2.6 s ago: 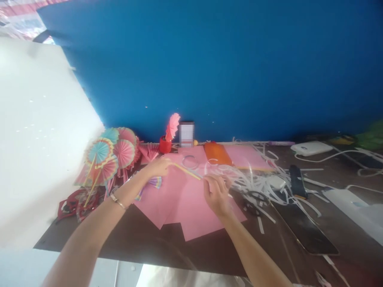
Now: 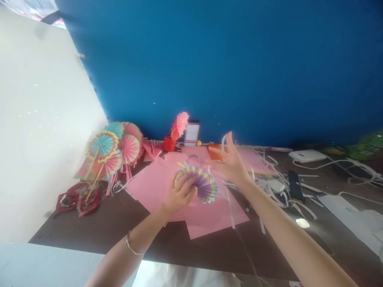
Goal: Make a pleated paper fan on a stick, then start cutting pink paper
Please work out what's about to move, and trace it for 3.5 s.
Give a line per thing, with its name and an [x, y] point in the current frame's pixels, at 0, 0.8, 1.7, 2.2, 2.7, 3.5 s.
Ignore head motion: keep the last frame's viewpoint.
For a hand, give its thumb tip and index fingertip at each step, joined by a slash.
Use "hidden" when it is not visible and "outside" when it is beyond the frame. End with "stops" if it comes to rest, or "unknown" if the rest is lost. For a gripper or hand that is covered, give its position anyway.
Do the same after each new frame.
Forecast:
purple pleated paper fan: [198, 185] [198, 185] [201, 189] [200, 189] [199, 186] [199, 193]
white strip of double-sided tape: [224, 145] hidden [204, 147] [200, 155] [234, 156] [260, 127]

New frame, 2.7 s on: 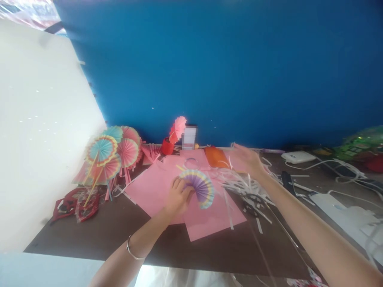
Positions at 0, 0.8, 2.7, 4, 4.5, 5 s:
purple pleated paper fan: [198, 188] [197, 194] [191, 200] [197, 183] [189, 173] [189, 172]
white strip of double-sided tape: [230, 158] [253, 131] [305, 159] [206, 199] [201, 197] [201, 196]
left hand: [191, 190]/[193, 190] [188, 194]/[191, 194] [193, 201]/[208, 192] [190, 173]/[190, 174] [187, 178]/[188, 179] [186, 179]/[187, 179]
right hand: [232, 153]/[233, 145] [262, 126]/[262, 118] [307, 155]/[326, 153] [201, 178]/[203, 178] [191, 177]/[199, 180] [190, 176]/[197, 180]

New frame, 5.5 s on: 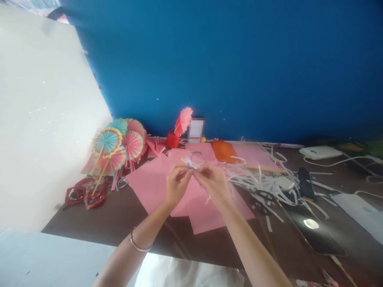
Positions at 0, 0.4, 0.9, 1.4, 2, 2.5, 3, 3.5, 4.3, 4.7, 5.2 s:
purple pleated paper fan: [193, 165] [187, 164] [190, 164] [191, 165] [189, 164] [189, 166] [188, 168] stops
white strip of double-sided tape: [205, 190] [203, 191] [202, 187] [202, 189] [200, 188] [202, 188] [200, 188] stops
left hand: [191, 172]/[191, 174] [182, 165]/[182, 168] [188, 170]/[189, 173] [187, 169]/[189, 173] [187, 169]/[189, 173] [186, 169]/[187, 171] [185, 168]/[184, 169] stops
right hand: [193, 170]/[201, 174] [193, 171]/[197, 171] [191, 169]/[196, 168] [190, 169]/[196, 166] [190, 168]/[196, 165] [188, 170]/[194, 168] [188, 172]/[194, 182] [187, 170]/[194, 181] [189, 176]/[191, 183] stops

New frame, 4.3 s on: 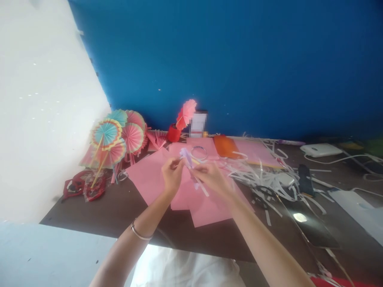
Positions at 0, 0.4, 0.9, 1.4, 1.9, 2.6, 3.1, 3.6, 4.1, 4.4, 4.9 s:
white strip of double-sided tape: [200, 183] [200, 183] [200, 183] [200, 181] [200, 181] [194, 163] stops
left hand: [184, 160]/[182, 162] [185, 160]/[183, 161] [186, 160]/[184, 162] [195, 166]/[191, 165] [191, 164]/[189, 166] [188, 161]/[186, 170] [189, 162]/[190, 166] [190, 163]/[191, 166] [190, 164]/[185, 163] [187, 161]/[183, 161] [186, 162]/[183, 159]
right hand: [192, 170]/[193, 177] [191, 169]/[192, 175] [192, 170]/[194, 178] [196, 171]/[195, 177] [194, 170]/[192, 175] [196, 169]/[194, 172] [194, 168]/[197, 171] [195, 168]/[197, 167] [194, 169]/[197, 169] [196, 169]/[199, 172] [197, 166]/[201, 169]

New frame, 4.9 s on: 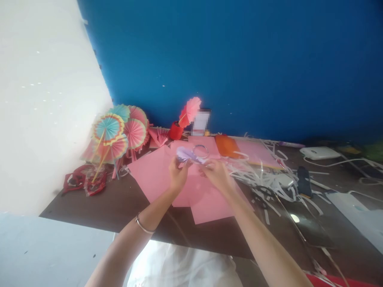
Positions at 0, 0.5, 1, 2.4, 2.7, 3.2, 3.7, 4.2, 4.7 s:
purple pleated paper fan: [190, 156] [187, 156] [188, 158] [192, 158] [200, 160] [207, 165] [201, 175] [201, 176] [202, 178]
white strip of double-sided tape: [197, 161] [196, 161] [197, 163] [196, 161] [202, 161] [207, 164] [202, 167] [205, 168] [206, 171]
left hand: [189, 159]/[186, 157] [184, 155]/[180, 154] [186, 156]/[181, 155] [197, 164]/[193, 172] [197, 166]/[197, 170] [198, 166]/[198, 166] [201, 170]/[202, 173] [202, 172]/[203, 175] [204, 175]/[207, 176]
right hand: [199, 165]/[203, 167] [205, 170]/[207, 166] [208, 165]/[209, 165] [197, 168]/[195, 169] [201, 168]/[199, 173] [217, 170]/[216, 171] [208, 175]/[205, 169] [209, 176]/[206, 171] [209, 177]/[207, 173]

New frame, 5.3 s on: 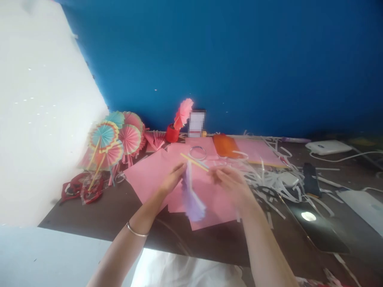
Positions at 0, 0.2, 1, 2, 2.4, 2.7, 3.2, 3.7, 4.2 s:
purple pleated paper fan: [192, 199] [187, 207] [192, 196] [193, 192] [194, 185] [193, 181] [192, 174] [191, 171] [190, 176]
white strip of double-sided tape: [191, 188] [192, 195] [197, 201] [196, 204] [196, 202] [193, 203] [190, 201] [187, 201] [185, 202]
left hand: [187, 164]/[191, 167] [194, 172]/[197, 170] [199, 177]/[197, 167] [199, 180]/[201, 176] [199, 179]/[203, 178] [198, 179]/[202, 177] stops
right hand: [217, 170]/[211, 171] [200, 174]/[197, 170] [204, 175]/[203, 176] [206, 177]/[207, 175] [207, 179]/[206, 178] [205, 178]/[205, 177] [205, 179]/[205, 177] [204, 178]/[204, 179] [206, 176]/[206, 175]

